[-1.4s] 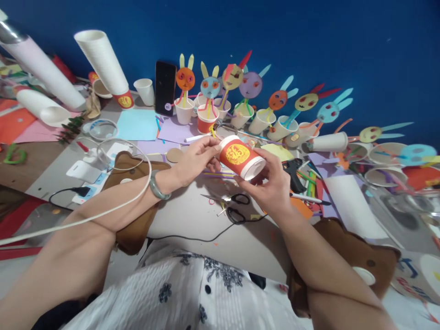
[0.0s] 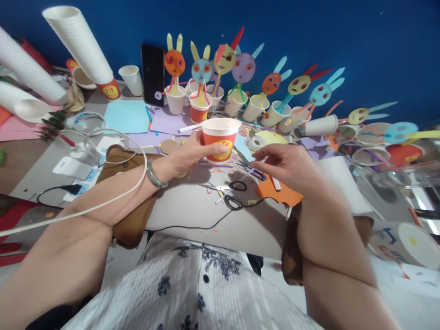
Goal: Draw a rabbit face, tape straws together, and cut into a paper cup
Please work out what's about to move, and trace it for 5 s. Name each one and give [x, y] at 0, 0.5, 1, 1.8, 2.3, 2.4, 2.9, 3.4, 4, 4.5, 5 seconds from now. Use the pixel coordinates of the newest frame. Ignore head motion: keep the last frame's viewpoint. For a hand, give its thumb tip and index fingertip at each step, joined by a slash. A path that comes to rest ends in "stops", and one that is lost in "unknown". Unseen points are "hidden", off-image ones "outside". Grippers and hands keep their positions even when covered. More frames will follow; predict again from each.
red paper cup with yellow emblem: [220, 140] [226, 155] [226, 156] [205, 124] [209, 127] [210, 129] [213, 132] [215, 134] [213, 135] stops
small thread snips with black blades: [253, 171] [256, 174] [249, 172] [229, 168] [224, 169] [223, 170] [224, 170] [225, 169] [224, 163] stops
left hand: [233, 150]/[230, 137] [233, 182]/[235, 139] [233, 183]/[234, 138] [201, 105]/[217, 121] [207, 109]/[221, 126] [208, 110]/[221, 127] [210, 112]/[225, 133] [215, 115]/[225, 135] [214, 114]/[223, 136] [215, 117]/[223, 135] [215, 122]/[219, 138]
right hand: [246, 164]/[250, 162] [258, 178]/[259, 173] unknown

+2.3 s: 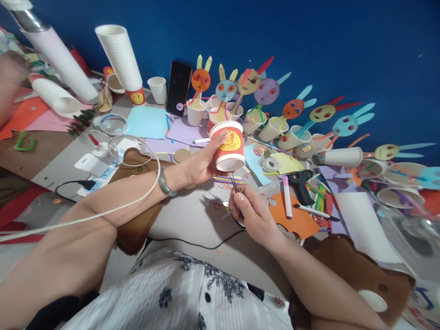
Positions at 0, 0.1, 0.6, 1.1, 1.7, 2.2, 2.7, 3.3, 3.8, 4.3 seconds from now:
small thread snips with black blades: [236, 189] [236, 189] [236, 190] [238, 189] [237, 183] stops
left hand: [227, 128]/[237, 145] [229, 129]/[238, 145] [231, 132]/[242, 152] [235, 135]/[240, 154] [234, 134]/[239, 154] [234, 135]/[238, 154] [233, 140]/[234, 156] [239, 141]/[234, 157] [239, 142]/[232, 157] [239, 145]/[231, 157]
right hand: [235, 192]/[233, 203] [235, 192]/[234, 204] [235, 188]/[235, 206] [237, 185]/[237, 203] [233, 183]/[236, 199] [233, 183]/[237, 192] [231, 179]/[237, 193] [235, 183]/[240, 188] [232, 180]/[239, 192] [236, 175]/[240, 192]

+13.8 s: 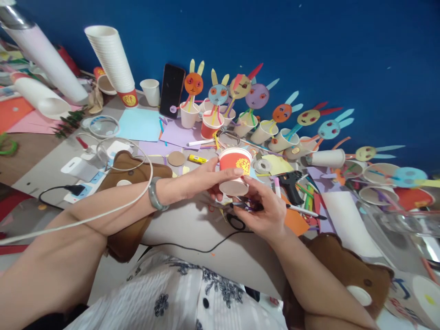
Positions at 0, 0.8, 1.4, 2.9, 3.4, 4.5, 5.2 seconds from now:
red paper cup with yellow emblem: [234, 171] [244, 179] [236, 183] [231, 184] [231, 191] [230, 198] [235, 191]
small thread snips with black blades: [250, 204] [260, 191] [251, 197] [263, 204] [257, 207] [258, 213] [264, 209]
left hand: [250, 169]/[238, 172] [233, 198]/[247, 160] [233, 202]/[249, 168] [232, 196]/[247, 181] [231, 199]/[244, 186] [225, 200]/[245, 197] [236, 196]/[252, 184]
right hand: [233, 199]/[242, 177] [237, 190]/[248, 166] [232, 197]/[237, 171] [257, 206]/[254, 200] [250, 207]/[255, 209] [250, 214]/[251, 215] [254, 209]/[256, 210]

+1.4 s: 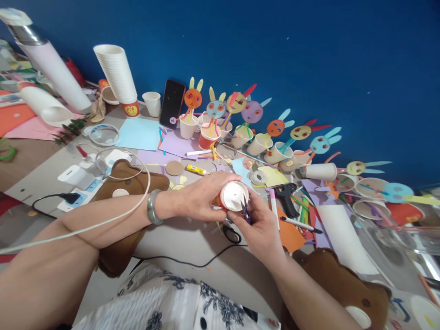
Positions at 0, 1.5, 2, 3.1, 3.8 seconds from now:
red paper cup with yellow emblem: [232, 195] [227, 196] [227, 202] [226, 210] [230, 203]
small thread snips with black blades: [245, 210] [257, 217] [251, 220] [253, 226] [259, 222]
left hand: [228, 214]/[244, 181] [228, 207]/[242, 193] [226, 210]/[239, 198] [221, 211]/[240, 209] [231, 208]/[246, 197]
right hand: [227, 209]/[233, 182] [252, 219]/[249, 212] [244, 219]/[250, 222] [245, 227]/[246, 228] [249, 222]/[251, 223]

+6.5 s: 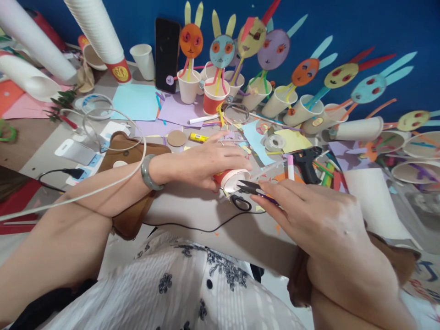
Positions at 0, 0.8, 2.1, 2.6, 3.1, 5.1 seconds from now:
red paper cup with yellow emblem: [232, 178] [224, 188] [232, 186] [234, 178] [239, 161] [251, 162]
small thread snips with black blades: [260, 192] [242, 198] [257, 198] [263, 192] [270, 182] hidden
left hand: [229, 185]/[246, 176] [218, 189]/[237, 188] [229, 185]/[249, 185] [235, 179]/[257, 173] [243, 166]/[258, 145] [249, 173]/[271, 173]
right hand: [254, 193]/[266, 195] [248, 201]/[254, 205] [253, 200]/[258, 201] [259, 191]/[266, 199] [262, 181]/[263, 181] unknown

